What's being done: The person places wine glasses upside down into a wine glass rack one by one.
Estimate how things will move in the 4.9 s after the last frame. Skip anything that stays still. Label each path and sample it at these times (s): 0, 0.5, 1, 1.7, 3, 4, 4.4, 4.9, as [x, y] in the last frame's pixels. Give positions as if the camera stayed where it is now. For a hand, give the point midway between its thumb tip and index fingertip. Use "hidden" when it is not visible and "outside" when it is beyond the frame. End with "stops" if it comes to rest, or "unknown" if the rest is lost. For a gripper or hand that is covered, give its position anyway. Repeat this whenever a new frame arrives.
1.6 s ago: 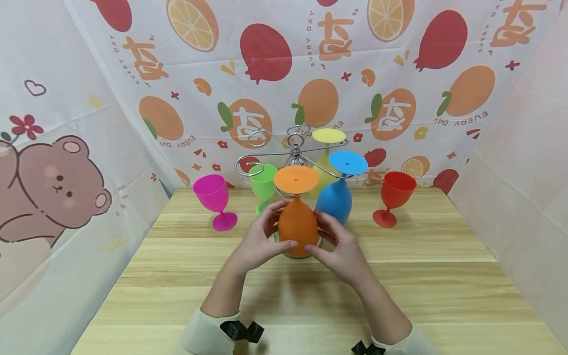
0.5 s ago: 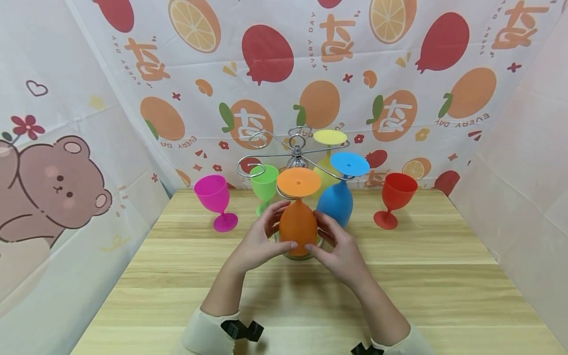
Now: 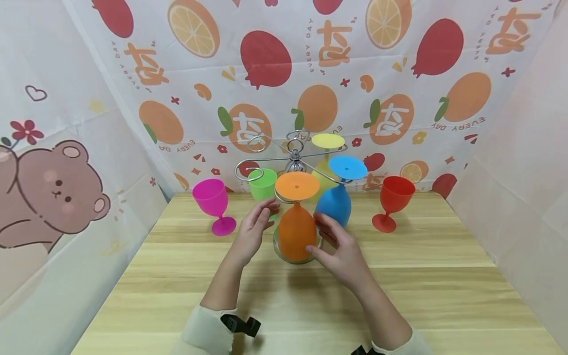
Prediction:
orange plastic wine glass: [297, 222] [346, 180] stops
chrome wine glass rack: [296, 166] [296, 166] [296, 166] [295, 167] [300, 185] [303, 184] stops
left hand: [259, 204] [274, 201] [286, 201] [284, 203] [291, 204] [295, 206] stops
right hand: [296, 231] [315, 223] [339, 185] [334, 180] [344, 159] [336, 145] [331, 140] [324, 137]

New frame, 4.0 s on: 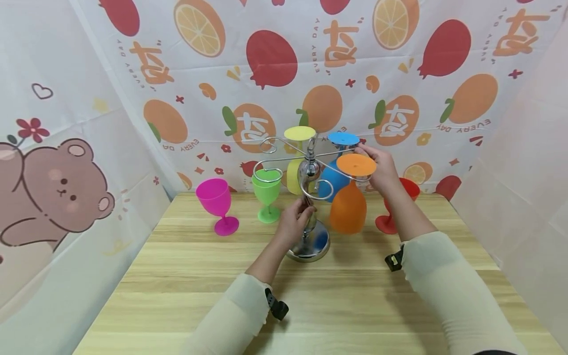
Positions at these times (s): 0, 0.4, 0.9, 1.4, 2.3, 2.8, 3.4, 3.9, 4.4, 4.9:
red plastic wine glass: [400, 200] [400, 200] [400, 200] [400, 200] [400, 200] [404, 204] [400, 203] [402, 204] [417, 216] [423, 226]
left hand: [299, 207] [301, 207] [301, 207] [302, 208] [304, 208] [303, 209] [304, 209] [304, 211] [293, 214] [292, 221]
right hand: [341, 146] [336, 141] [329, 138] [327, 135] [368, 165] [372, 182] [374, 182] [378, 182] [384, 183] [393, 186]

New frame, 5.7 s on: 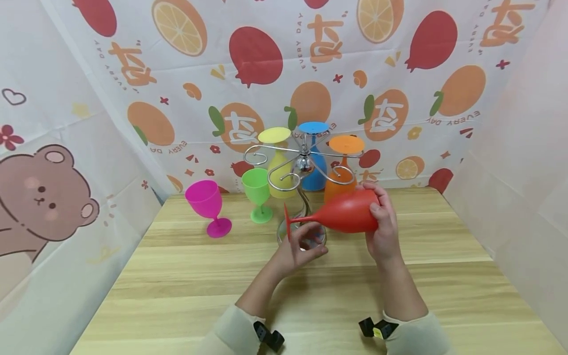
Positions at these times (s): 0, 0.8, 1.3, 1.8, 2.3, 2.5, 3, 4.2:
red plastic wine glass: [339, 214] [324, 221] [319, 221] [312, 217] [323, 219] [323, 218] [325, 214] [339, 201]
left hand: [311, 239] [310, 227] [301, 222] [292, 218] [293, 218] [293, 218] [301, 224] [312, 214]
right hand: [352, 194] [335, 203] [329, 211] [314, 223] [307, 227] [309, 225] [312, 221] [328, 205]

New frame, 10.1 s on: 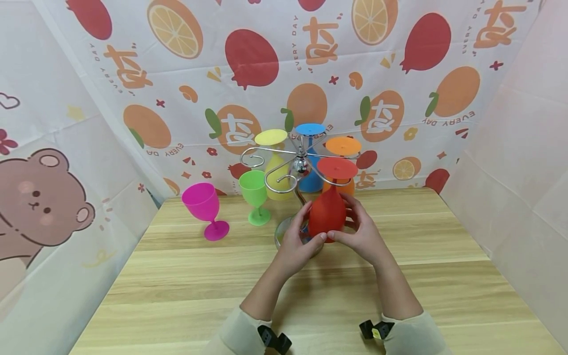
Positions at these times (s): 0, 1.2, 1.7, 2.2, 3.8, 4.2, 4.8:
magenta plastic wine glass: [204, 208] [204, 208] [212, 207] [214, 207] [233, 238] [235, 230] [239, 211]
left hand: [304, 217] [217, 190] [201, 185] [200, 187] [215, 206] unknown
right hand: [319, 212] [322, 211] [322, 210] [323, 210] [335, 204] [342, 210] [348, 221]

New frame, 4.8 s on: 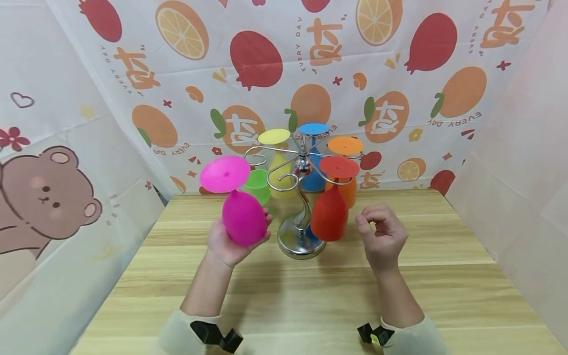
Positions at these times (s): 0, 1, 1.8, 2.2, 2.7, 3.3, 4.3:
magenta plastic wine glass: [240, 207] [270, 217] [276, 219] [282, 215] [293, 206] stops
left hand: [231, 201] [258, 209] [256, 212] [255, 207] [257, 209] [269, 215] [267, 212]
right hand: [349, 220] [274, 227] [265, 230] [271, 226] [282, 220] [284, 219] [286, 215]

